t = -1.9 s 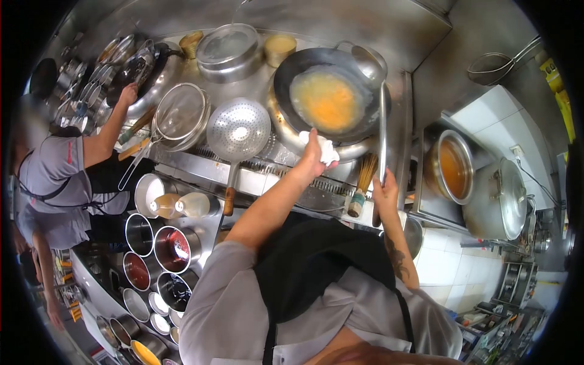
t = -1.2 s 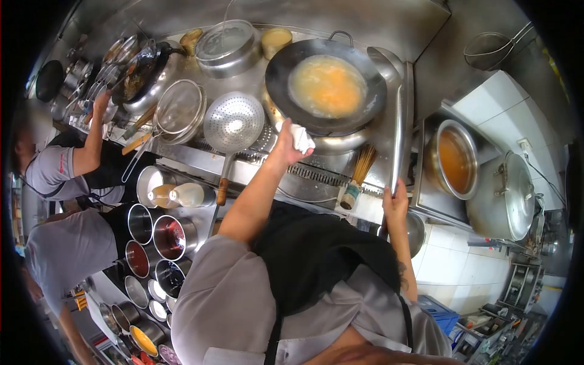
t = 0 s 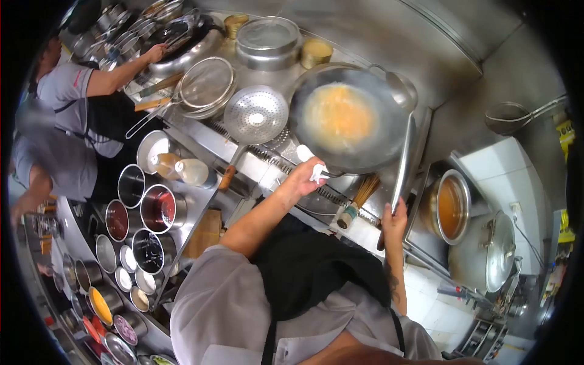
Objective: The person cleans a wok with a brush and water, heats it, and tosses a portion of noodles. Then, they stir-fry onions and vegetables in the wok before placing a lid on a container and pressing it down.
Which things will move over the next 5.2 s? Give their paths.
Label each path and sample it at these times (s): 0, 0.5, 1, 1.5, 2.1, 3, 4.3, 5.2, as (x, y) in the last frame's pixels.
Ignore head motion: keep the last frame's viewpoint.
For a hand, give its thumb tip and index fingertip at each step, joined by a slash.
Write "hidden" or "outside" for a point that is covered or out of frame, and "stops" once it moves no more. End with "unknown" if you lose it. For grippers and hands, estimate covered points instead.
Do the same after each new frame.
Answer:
black wok: (349, 120) (331, 129) (325, 127) (322, 125) (322, 124) (330, 101) (353, 108) (355, 110)
long steel ladle: (408, 141) (390, 132) (380, 123) (372, 122) (355, 116) (331, 49) (404, 116) (264, 40)
white cloth: (316, 170) (292, 190) (288, 189) (286, 188) (286, 187) (298, 182) (333, 152) (266, 168)
portion of yellow noodles: (341, 117) (307, 128) (298, 123) (296, 121) (277, 116) (251, 121) stops
left hand: (322, 162)/(323, 163) (295, 183)/(298, 183) (286, 181)/(289, 181) (282, 179)/(283, 179) (280, 177)/(280, 179) (283, 167)/(291, 170) (342, 144)/(342, 147) (254, 160)/(246, 138)
right hand: (387, 205)/(398, 196) (375, 202)/(383, 192) (378, 197)/(386, 186) (386, 190)/(395, 173) (397, 162)/(385, 134) (403, 62)/(367, 41) (396, 179)/(399, 173) (271, 43)/(266, 45)

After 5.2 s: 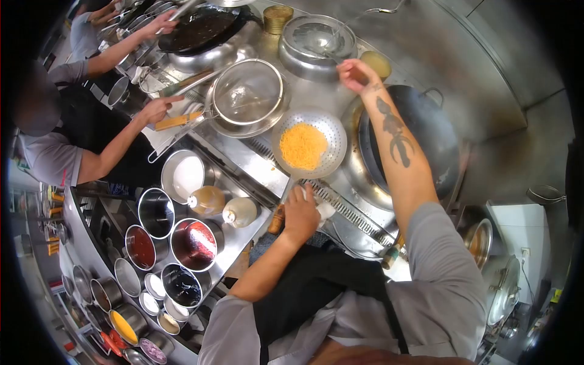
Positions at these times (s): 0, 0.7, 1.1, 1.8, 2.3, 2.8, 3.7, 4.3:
long steel ladle: (336, 57) (440, 156) (450, 173) (468, 173) (472, 154) (397, 54) (349, 40) (398, 66)
perforated steel skimmer with wooden handle: (308, 143) (314, 152) (332, 146) (322, 38) stops
portion of yellow noodles: (303, 146) (307, 159) (323, 152) (316, 41) (319, 39) (321, 40) (323, 39) (315, 36)
left hand: (314, 207)/(308, 182) (311, 215)/(309, 214) (324, 229)/(321, 221) (328, 56)/(324, 59) (324, 57)/(322, 59) (324, 56)/(322, 59) (327, 56)/(325, 57) (326, 62)/(323, 62)
right hand: (344, 62)/(337, 64) (455, 185)/(445, 180) (446, 211)/(445, 207) (454, 229)/(460, 218) (457, 212)/(463, 201) (395, 83)/(393, 84) (349, 50)/(350, 52) (400, 101)/(399, 99)

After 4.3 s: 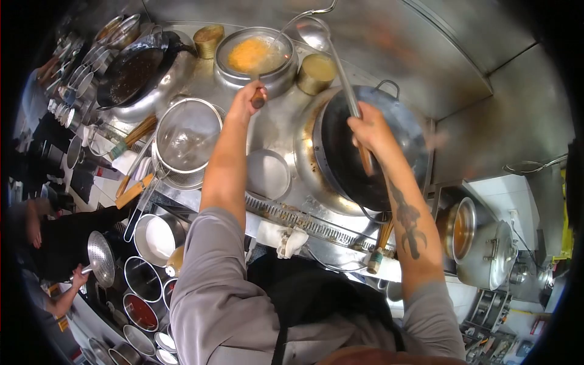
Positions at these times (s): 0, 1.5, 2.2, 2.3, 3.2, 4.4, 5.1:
long steel ladle: (342, 78) (434, 211) (435, 265) (431, 266) (399, 246) (381, 288) (400, 283)
perforated steel skimmer with wooden handle: (255, 53) (282, 155) (290, 191) (289, 189) (290, 197) (280, 165) (228, 157)
portion of yellow noodles: (249, 54) (311, 199) (321, 254) (317, 255) (312, 262) (324, 244) (400, 320)
left hand: (263, 84)/(260, 85) (311, 238)/(310, 240) (313, 281)/(311, 280) (312, 283)/(310, 278) (308, 297)/(304, 292) (310, 295)/(302, 282) (297, 284)/(285, 273)
right hand: (350, 119)/(349, 115) (413, 275)/(412, 258) (413, 305)/(408, 292) (411, 307)/(406, 295) (386, 298)/(386, 282) (400, 302)/(386, 299) (421, 295)/(405, 297)

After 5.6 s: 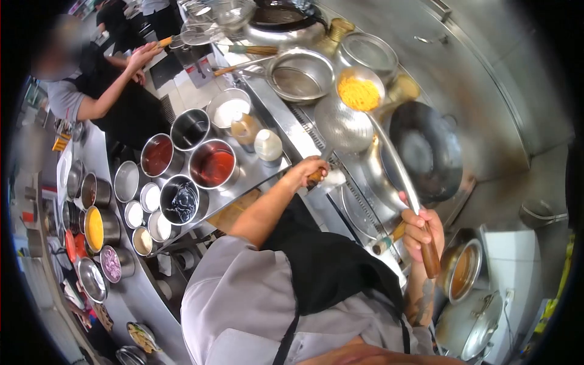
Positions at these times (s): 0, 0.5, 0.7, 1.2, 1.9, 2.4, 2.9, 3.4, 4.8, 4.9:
long steel ladle: (394, 155) (276, 67) (262, 71) (328, 63) (454, 152) (399, 71) (394, 70) (449, 153) (430, 242) (430, 242)
white cloth: (333, 179) (333, 179) (333, 179) (333, 179) (335, 176) (335, 177) (323, 178) (347, 190) (345, 191) (340, 188)
portion of yellow noodles: (358, 92) (217, 33) (210, 49) outside stops
bamboo wok brush: (390, 239) (390, 239) (390, 239) (390, 239) (390, 239) (390, 239) (390, 239) (390, 239) (401, 239) (410, 242)
left hand: (329, 166)/(327, 165) (319, 164)/(320, 167) (320, 164)/(320, 165) (314, 172)/(314, 167) (337, 189)/(340, 167) (335, 180)/(334, 164) (327, 177)/(334, 160) (360, 190)/(364, 183) (368, 175)/(371, 184) (361, 172)/(365, 180)
right hand: (423, 212)/(404, 195) (296, 80)/(278, 80) (269, 98)/(267, 96) (333, 86)/(328, 78) (446, 180)/(446, 173) (391, 83)/(392, 84) (408, 74)/(396, 72) (462, 166)/(457, 163) (397, 240)/(395, 242) (407, 247)/(401, 246)

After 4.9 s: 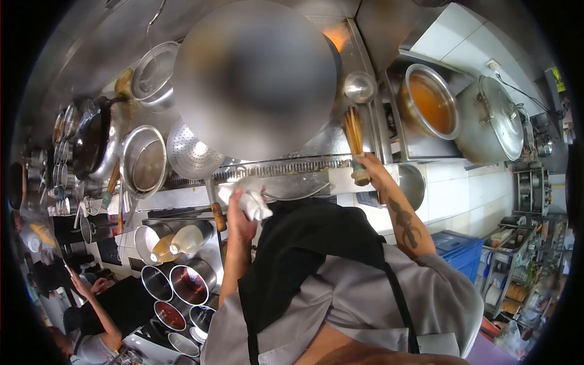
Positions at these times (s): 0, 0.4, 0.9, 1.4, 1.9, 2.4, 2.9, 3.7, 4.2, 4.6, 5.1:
long steel ladle: (372, 125) (374, 130) (379, 131) (379, 140) (369, 140) stops
white cloth: (250, 203) (250, 195) (262, 187) (265, 187) (261, 188) (249, 207) (230, 255) (228, 236) (229, 247) (229, 255) (222, 242)
bamboo wok brush: (356, 146) (352, 156) (352, 156) (352, 156) (359, 148) (305, 94) (247, 54) (282, 77) (315, 59) (267, 98) (314, 65)
left hand: (237, 189)/(251, 181) (239, 184)/(251, 177) (254, 173)/(269, 169) (258, 175)/(273, 171) (254, 177)/(266, 173) (244, 201)/(249, 193) (227, 254)/(227, 246) (224, 235)/(225, 226) (224, 245)/(221, 236) (223, 255)/(223, 244) (220, 241)/(218, 230)
right hand: (356, 158)/(353, 159) (373, 174)/(381, 171) (379, 186)/(384, 185) (382, 186)/(389, 180) (361, 166)/(361, 162) (334, 104)/(328, 89) (260, 66)/(263, 63) (296, 90)/(302, 85) (324, 63)/(328, 56) (280, 104)/(280, 96) (321, 71)/(325, 64)

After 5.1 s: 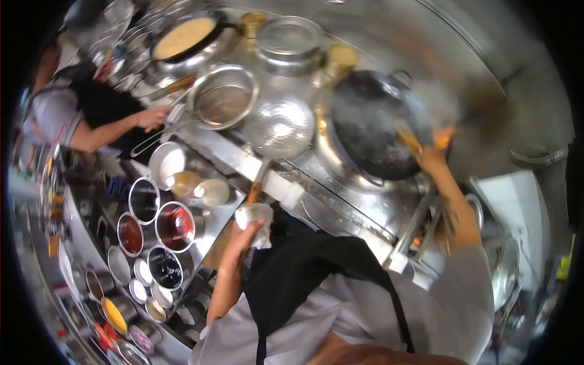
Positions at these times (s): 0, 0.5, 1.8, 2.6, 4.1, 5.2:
black wok: (381, 125) (381, 125) (381, 125) (381, 129) (405, 142) (375, 130)
white cloth: (255, 222) (256, 232) (297, 211) (353, 174) (394, 174) (344, 175)
bamboo wok brush: (412, 144) (365, 101) (390, 169) (403, 233) (441, 136) (399, 222)
left hand: (261, 221)/(262, 210) (258, 232)/(258, 220) (282, 189)/(306, 198) (363, 174)/(363, 175) (399, 187)/(392, 165) (355, 174)/(350, 170)
right hand: (417, 154)/(422, 150) (369, 117)/(370, 120) (406, 187)/(406, 181) (404, 246)/(397, 249) (446, 150)/(437, 151) (395, 240)/(400, 237)

